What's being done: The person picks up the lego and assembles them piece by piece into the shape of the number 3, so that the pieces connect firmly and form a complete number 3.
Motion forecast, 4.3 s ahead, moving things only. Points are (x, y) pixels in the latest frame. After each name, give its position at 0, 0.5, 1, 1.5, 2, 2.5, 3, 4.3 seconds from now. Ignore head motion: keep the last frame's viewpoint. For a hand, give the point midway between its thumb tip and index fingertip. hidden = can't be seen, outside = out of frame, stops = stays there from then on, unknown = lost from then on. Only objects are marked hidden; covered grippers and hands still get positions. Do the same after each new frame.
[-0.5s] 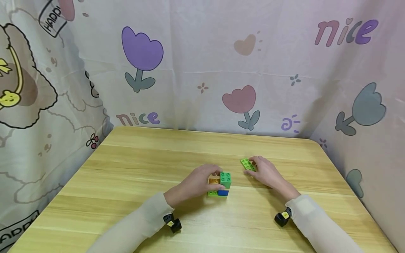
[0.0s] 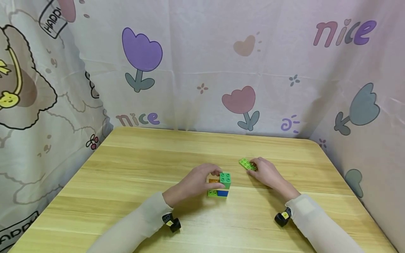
lime green flat lego plate: (247, 165) (247, 165) (244, 162) (240, 163) (238, 163) (233, 168) (229, 174) (221, 174)
right hand: (246, 167) (247, 166) (244, 165) (239, 166) (236, 167) (232, 172) (229, 178) (221, 178)

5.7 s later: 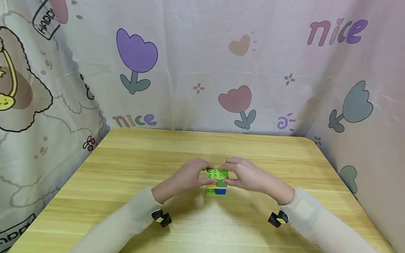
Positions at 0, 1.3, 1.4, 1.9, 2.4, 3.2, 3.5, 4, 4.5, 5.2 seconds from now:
lime green flat lego plate: (218, 174) (218, 174) (218, 174) (217, 174) (218, 168) (218, 158) (219, 155) (221, 154) (220, 156) (219, 159)
multicolored lego stack: (218, 186) (218, 186) (218, 186) (218, 186) (219, 183) (221, 176) (222, 174) stops
left hand: (213, 178) (204, 186) (205, 186) (205, 186) (206, 182) (209, 175) (209, 172) stops
right hand: (217, 178) (221, 185) (221, 185) (220, 186) (221, 182) (225, 166) (225, 163) (225, 162) (226, 162) (222, 165)

